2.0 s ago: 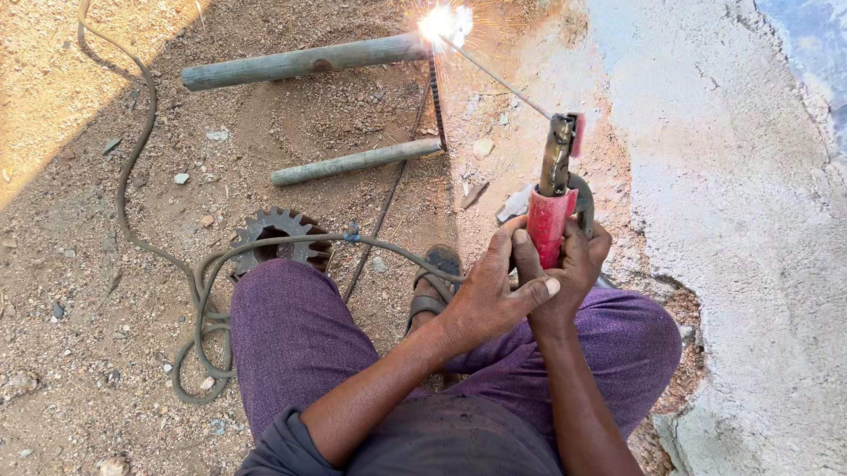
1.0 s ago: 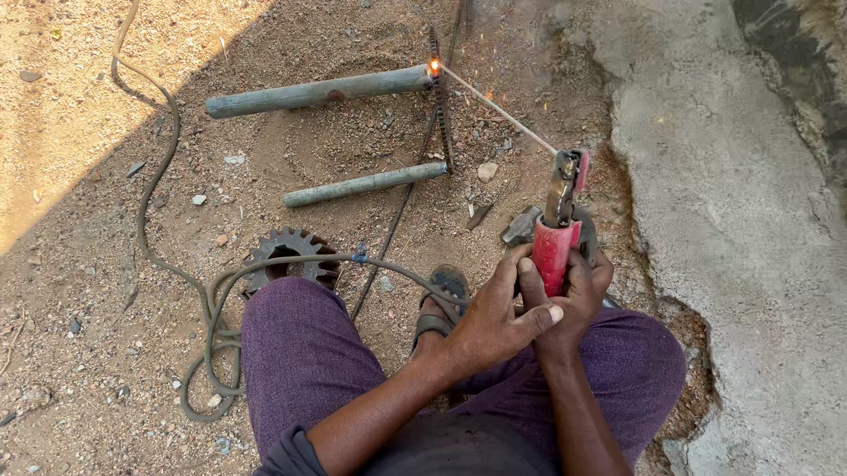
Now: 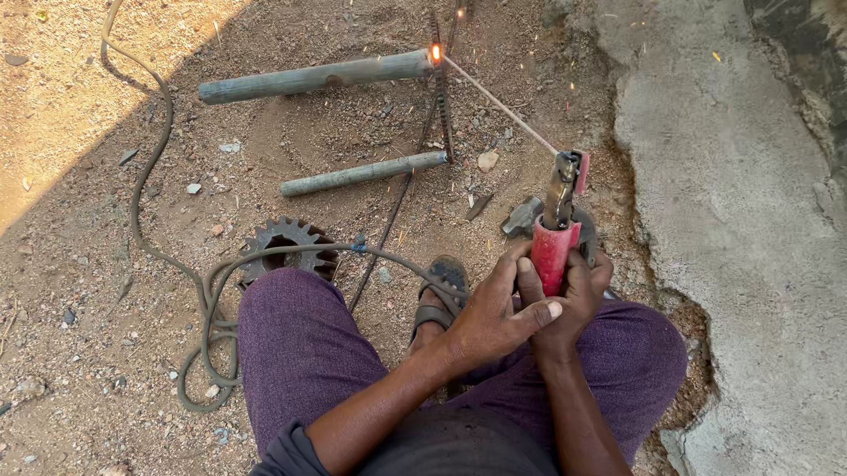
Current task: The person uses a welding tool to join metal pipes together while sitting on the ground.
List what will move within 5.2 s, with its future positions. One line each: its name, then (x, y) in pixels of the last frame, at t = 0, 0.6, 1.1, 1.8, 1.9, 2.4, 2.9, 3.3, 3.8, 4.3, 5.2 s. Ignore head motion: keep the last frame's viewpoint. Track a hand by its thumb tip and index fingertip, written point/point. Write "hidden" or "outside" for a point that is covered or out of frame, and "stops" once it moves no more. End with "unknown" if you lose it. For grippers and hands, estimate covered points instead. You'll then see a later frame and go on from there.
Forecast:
red welding electrode holder with rod: (556, 230) (553, 227) (553, 224) (559, 231) (585, 238) (608, 195) (576, 186) (566, 211) (577, 219) (574, 227) (588, 230)
left hand: (560, 308)/(539, 244) (556, 308)/(533, 239) (557, 304)/(531, 239) (560, 311)/(530, 243) (572, 314)/(541, 236) (619, 287)/(597, 228) (577, 246)/(560, 201) (580, 276)/(567, 229) (589, 288)/(574, 224) (598, 299)/(577, 235) (596, 294)/(573, 224)
right hand: (523, 262)/(555, 245) (522, 261)/(555, 243) (521, 259)/(554, 244) (529, 263)/(560, 245) (542, 259)/(576, 239) (564, 230)/(583, 216) (537, 229)/(562, 212) (533, 244)/(562, 220) (546, 256)/(576, 230) (551, 263)/(573, 241) (557, 264)/(585, 240)

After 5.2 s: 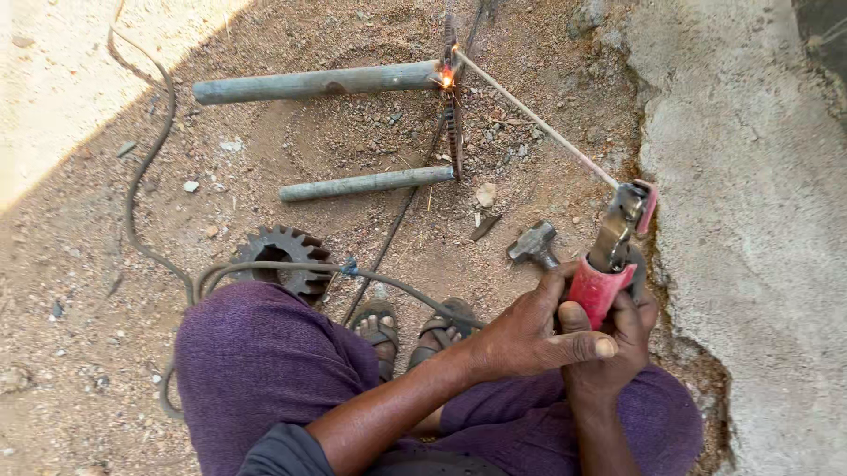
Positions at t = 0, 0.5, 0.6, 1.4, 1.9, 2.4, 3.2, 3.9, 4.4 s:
red welding electrode holder with rod: (603, 271) (596, 263) (592, 261) (599, 267) (589, 260) (588, 261) (591, 262) (595, 266) (587, 262)

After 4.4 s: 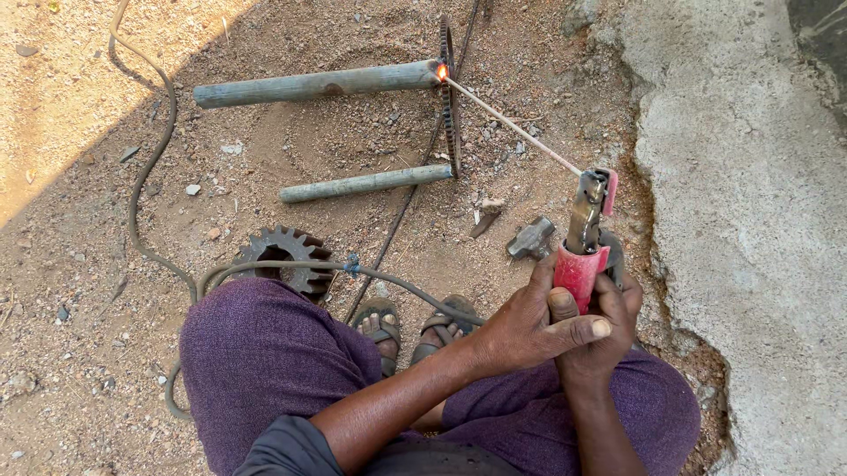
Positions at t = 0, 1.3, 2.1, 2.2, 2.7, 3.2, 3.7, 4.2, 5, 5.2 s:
left hand: (601, 332)/(571, 253) (599, 328)/(556, 240) (602, 329)/(557, 240) (597, 329)/(557, 242) (597, 328)/(579, 251) (599, 323)/(563, 236) (595, 332)/(551, 237) stops

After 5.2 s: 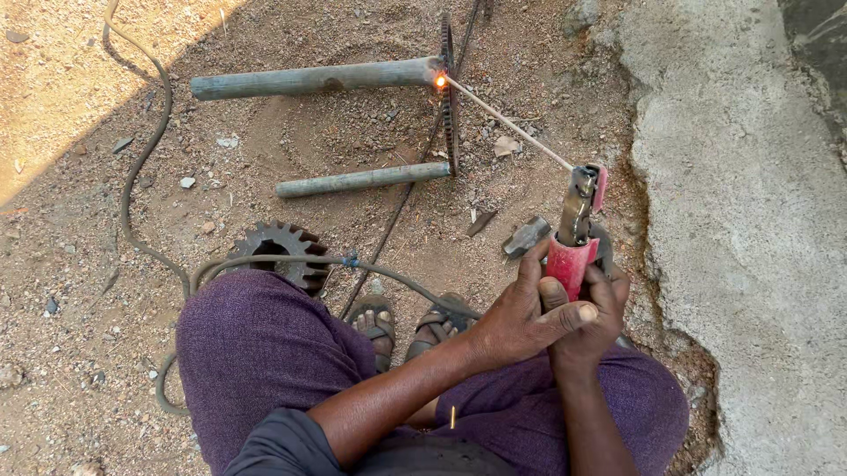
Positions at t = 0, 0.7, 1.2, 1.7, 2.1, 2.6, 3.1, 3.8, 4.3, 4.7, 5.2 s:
red welding electrode holder with rod: (572, 246) (572, 246) (569, 240) (568, 240) (595, 237) (571, 222) (570, 220) (578, 223) (563, 214) stops
left hand: (590, 319)/(550, 233) (590, 318)/(550, 238) (584, 307)/(546, 233) (586, 308)/(550, 234) (602, 311)/(563, 226) (585, 304)/(570, 233) (588, 299)/(573, 230) (584, 301)/(561, 228) (576, 289)/(552, 224) (577, 286)/(545, 219) (575, 288)/(543, 218)
right hand: (548, 281)/(578, 261) (551, 280)/(581, 259) (548, 277)/(570, 256) (543, 276)/(569, 254) (563, 262)/(581, 250) (543, 260)/(575, 239) (545, 260)/(575, 239) (547, 261)/(575, 243) (541, 255)/(569, 236) stops

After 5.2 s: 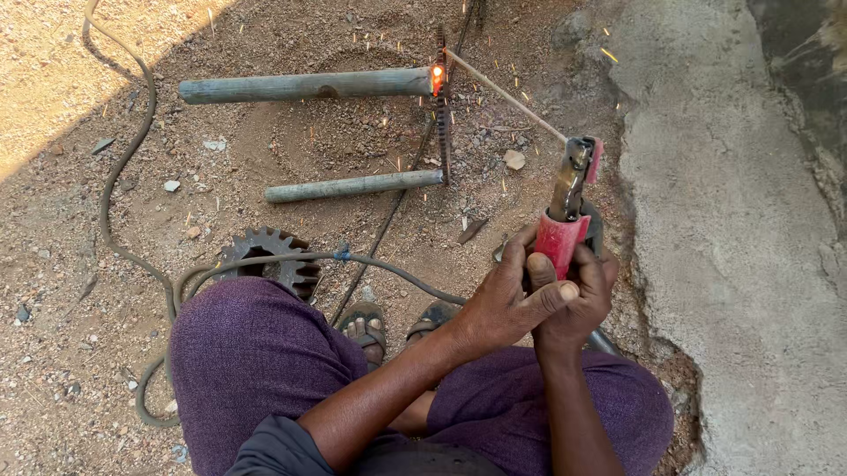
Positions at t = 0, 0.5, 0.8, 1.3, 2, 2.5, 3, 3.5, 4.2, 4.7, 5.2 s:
right hand: (537, 261)/(561, 241) (533, 255)/(559, 236) (534, 253)/(558, 237) (543, 253)/(562, 237) (538, 254)/(556, 239) (547, 246)/(566, 234) (540, 242)/(554, 233) (542, 244)/(555, 232) (537, 248)/(555, 236) stops

